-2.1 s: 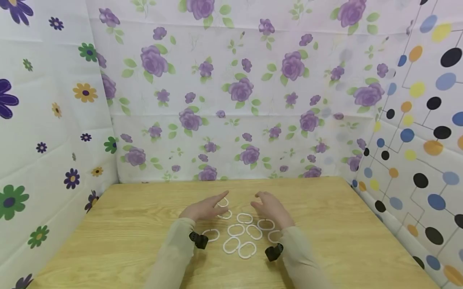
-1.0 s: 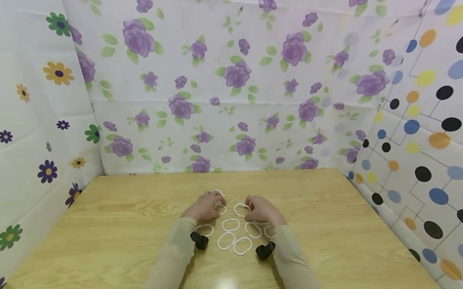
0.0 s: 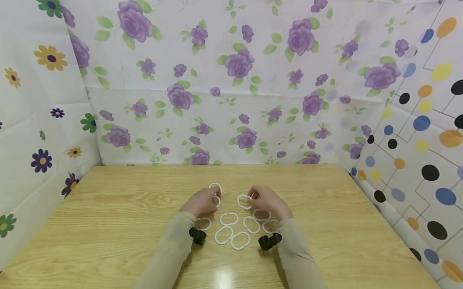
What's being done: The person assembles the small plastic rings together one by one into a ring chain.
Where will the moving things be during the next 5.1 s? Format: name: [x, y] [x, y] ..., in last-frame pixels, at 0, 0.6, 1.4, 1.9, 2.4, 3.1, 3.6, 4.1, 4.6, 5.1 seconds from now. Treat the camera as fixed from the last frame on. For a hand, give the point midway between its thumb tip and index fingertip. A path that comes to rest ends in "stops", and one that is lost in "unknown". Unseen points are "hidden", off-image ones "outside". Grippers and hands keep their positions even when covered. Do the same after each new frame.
white plastic ring: [214, 201] [208, 196] [217, 180] [216, 175] [220, 177] [220, 175] [221, 173] [222, 178] [225, 195] [223, 197]
white plastic ring: [245, 201] [244, 194] [231, 177] [231, 170] [230, 172] [233, 176] [236, 177] [237, 180] [236, 183] [227, 188]
left hand: [216, 203] [212, 191] [214, 177] [211, 174] [216, 176] [215, 175] [216, 174] [216, 180] [219, 182] [223, 186]
right hand: [245, 198] [245, 191] [234, 179] [232, 171] [232, 172] [235, 174] [238, 178] [239, 176] [233, 174] [222, 180]

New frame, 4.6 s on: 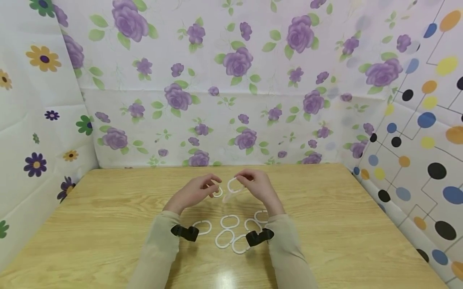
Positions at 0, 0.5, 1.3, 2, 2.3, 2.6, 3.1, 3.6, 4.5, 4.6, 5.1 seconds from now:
white plastic ring: [225, 197] [223, 199] [219, 202] [218, 207] [217, 206] [216, 204] [215, 204] [217, 205] [218, 207] [221, 208] [224, 209]
white plastic ring: [236, 185] [227, 190] [221, 189] [218, 192] [218, 191] [218, 192] [217, 192] [219, 193] [220, 197] stops
white plastic ring: [229, 222] [229, 222] [229, 222] [233, 224] [232, 215] [229, 207] [228, 203] [227, 203] [227, 192] [228, 191] [225, 187]
left hand: [219, 184] [223, 188] [216, 194] [213, 194] [213, 195] [212, 195] [212, 195] [214, 196] [214, 201] [214, 202] [217, 194]
right hand: [233, 175] [222, 182] [231, 204] [230, 215] [227, 206] [226, 199] [226, 194] [226, 193] [229, 184] stops

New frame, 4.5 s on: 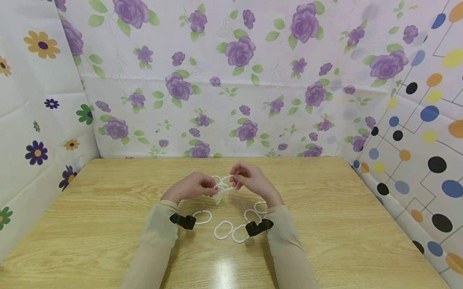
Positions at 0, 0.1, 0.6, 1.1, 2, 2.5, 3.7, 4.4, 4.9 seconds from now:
white plastic ring: [221, 188] [221, 188] [223, 187] [217, 184] [216, 182] [215, 185] [219, 189] [224, 194] [226, 195]
white plastic ring: [228, 182] [228, 181] [226, 178] [218, 174] [210, 172] [213, 175] [217, 179] [223, 185] [225, 186]
white plastic ring: [216, 181] [216, 181] [216, 181] [216, 181] [216, 181] [225, 191] [234, 188] [232, 179] [237, 181]
left hand: [214, 191] [214, 192] [217, 184] [212, 177] [202, 173] [205, 176] [210, 180] [219, 185] [221, 187]
right hand: [229, 175] [229, 174] [228, 171] [222, 171] [220, 190] [224, 191] [234, 181] [230, 173] [234, 175]

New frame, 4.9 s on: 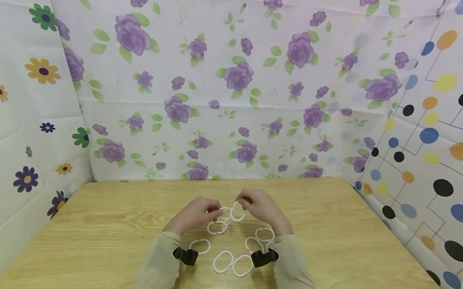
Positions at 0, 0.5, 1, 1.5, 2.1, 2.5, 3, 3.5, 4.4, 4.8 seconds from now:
white plastic ring: [216, 228] [217, 228] [219, 227] [218, 226] [211, 232] [206, 229] [204, 226] [204, 226] [206, 229] [208, 228]
white plastic ring: [226, 222] [226, 223] [223, 222] [222, 222] [217, 225] [211, 218] [209, 213] [209, 214] [214, 221] [216, 225]
white plastic ring: [224, 213] [224, 214] [223, 211] [219, 212] [218, 212] [211, 202] [209, 200] [208, 202] [210, 208] [214, 211]
white plastic ring: [237, 211] [234, 212] [229, 202] [226, 202] [221, 200] [211, 189] [208, 188] [208, 191] [210, 195] [213, 199]
white plastic ring: [200, 246] [200, 246] [200, 246] [200, 246] [200, 246] [200, 246] [200, 246] [200, 250] [212, 240] [223, 228]
left hand: [220, 213] [220, 212] [220, 213] [217, 212] [213, 202] [205, 191] [201, 189] [202, 191] [204, 196] [207, 199]
right hand: [234, 200] [228, 200] [226, 197] [226, 196] [224, 198] [219, 210] [202, 238] [203, 247] [209, 230] [217, 217]

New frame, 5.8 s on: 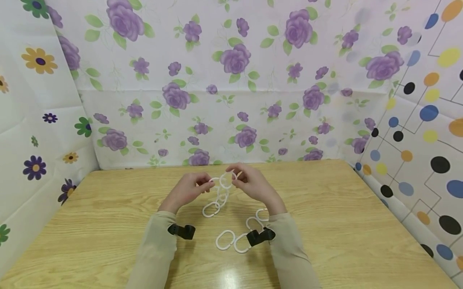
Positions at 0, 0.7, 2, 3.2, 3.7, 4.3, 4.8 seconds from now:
white plastic ring: [221, 194] hidden [224, 206] [221, 204] stops
white plastic ring: [217, 183] [218, 186] [219, 195] [219, 194] [217, 195] [216, 199] [217, 200]
white plastic ring: [228, 180] [226, 185] [224, 185] [220, 181] [220, 184] [220, 190] [221, 194]
white plastic ring: [264, 215] [264, 215] [264, 215] [264, 215] [264, 215] [266, 218] [265, 202]
right hand: [226, 175] [224, 179] [224, 179] [229, 179] [250, 199] [264, 209] [264, 195]

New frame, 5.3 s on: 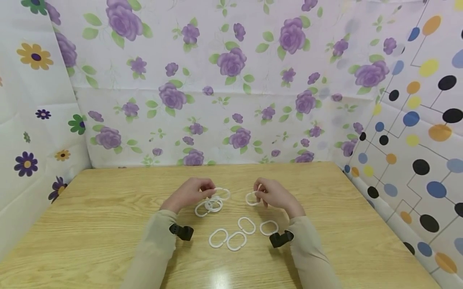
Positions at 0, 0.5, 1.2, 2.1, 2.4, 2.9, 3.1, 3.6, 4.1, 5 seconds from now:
white plastic ring: [213, 200] hidden hidden [224, 213] [225, 211] stops
white plastic ring: [221, 194] [226, 193] [227, 198] [228, 203] [227, 202] [227, 203] [227, 203] [225, 197] stops
white plastic ring: [254, 198] [242, 199] [237, 201] [237, 196] [235, 193] [231, 194] [230, 193] stops
white plastic ring: [247, 226] [247, 226] [247, 226] [247, 226] [247, 226] [247, 226] [247, 226] [247, 226] [250, 226] [248, 188]
left hand: [213, 191] [219, 191] [224, 193] [228, 196] [225, 194] [224, 190] stops
right hand: [252, 191] [240, 192] [236, 193] [238, 188] [235, 187] [233, 190] [232, 191] [238, 210] [243, 217] [245, 182]

